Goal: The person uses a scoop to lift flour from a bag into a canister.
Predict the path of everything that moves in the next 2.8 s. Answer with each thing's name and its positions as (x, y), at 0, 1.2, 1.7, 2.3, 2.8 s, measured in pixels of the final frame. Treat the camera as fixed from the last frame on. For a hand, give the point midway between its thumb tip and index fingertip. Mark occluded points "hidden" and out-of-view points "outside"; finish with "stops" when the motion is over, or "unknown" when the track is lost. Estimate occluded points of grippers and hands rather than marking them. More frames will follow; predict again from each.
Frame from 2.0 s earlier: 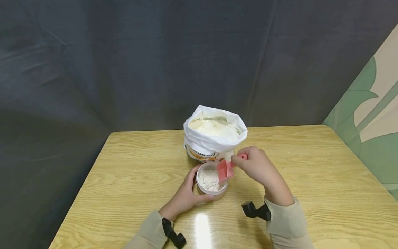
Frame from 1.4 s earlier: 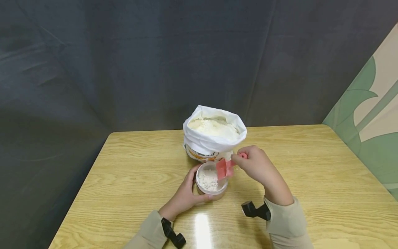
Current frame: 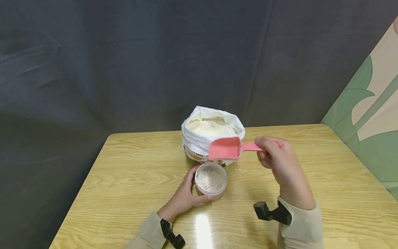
pink plastic scoop: (235, 148) (237, 129) (236, 133) (233, 127) (230, 127)
right hand: (263, 148) (257, 138) (254, 140) (249, 129) (244, 125)

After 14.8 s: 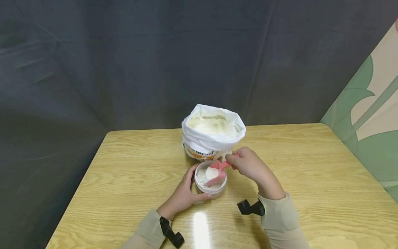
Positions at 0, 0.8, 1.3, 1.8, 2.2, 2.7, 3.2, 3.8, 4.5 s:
pink plastic scoop: (220, 170) (222, 167) (224, 166) (227, 164) (227, 165) (226, 164) (227, 162) (240, 139) (236, 129)
right hand: (236, 163) (239, 161) (240, 161) (244, 159) (244, 159) (245, 159) (251, 158) (268, 142) (264, 137)

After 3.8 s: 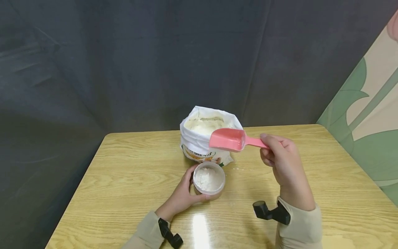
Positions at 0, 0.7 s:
pink plastic scoop: (238, 140) (234, 131)

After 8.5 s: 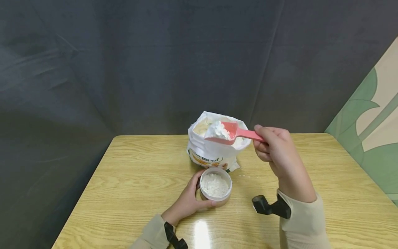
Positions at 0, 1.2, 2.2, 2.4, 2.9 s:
pink plastic scoop: (233, 133) (232, 155) (231, 166) (231, 168) (228, 172)
right hand: (259, 135) (258, 154) (253, 161) (253, 163) (246, 167)

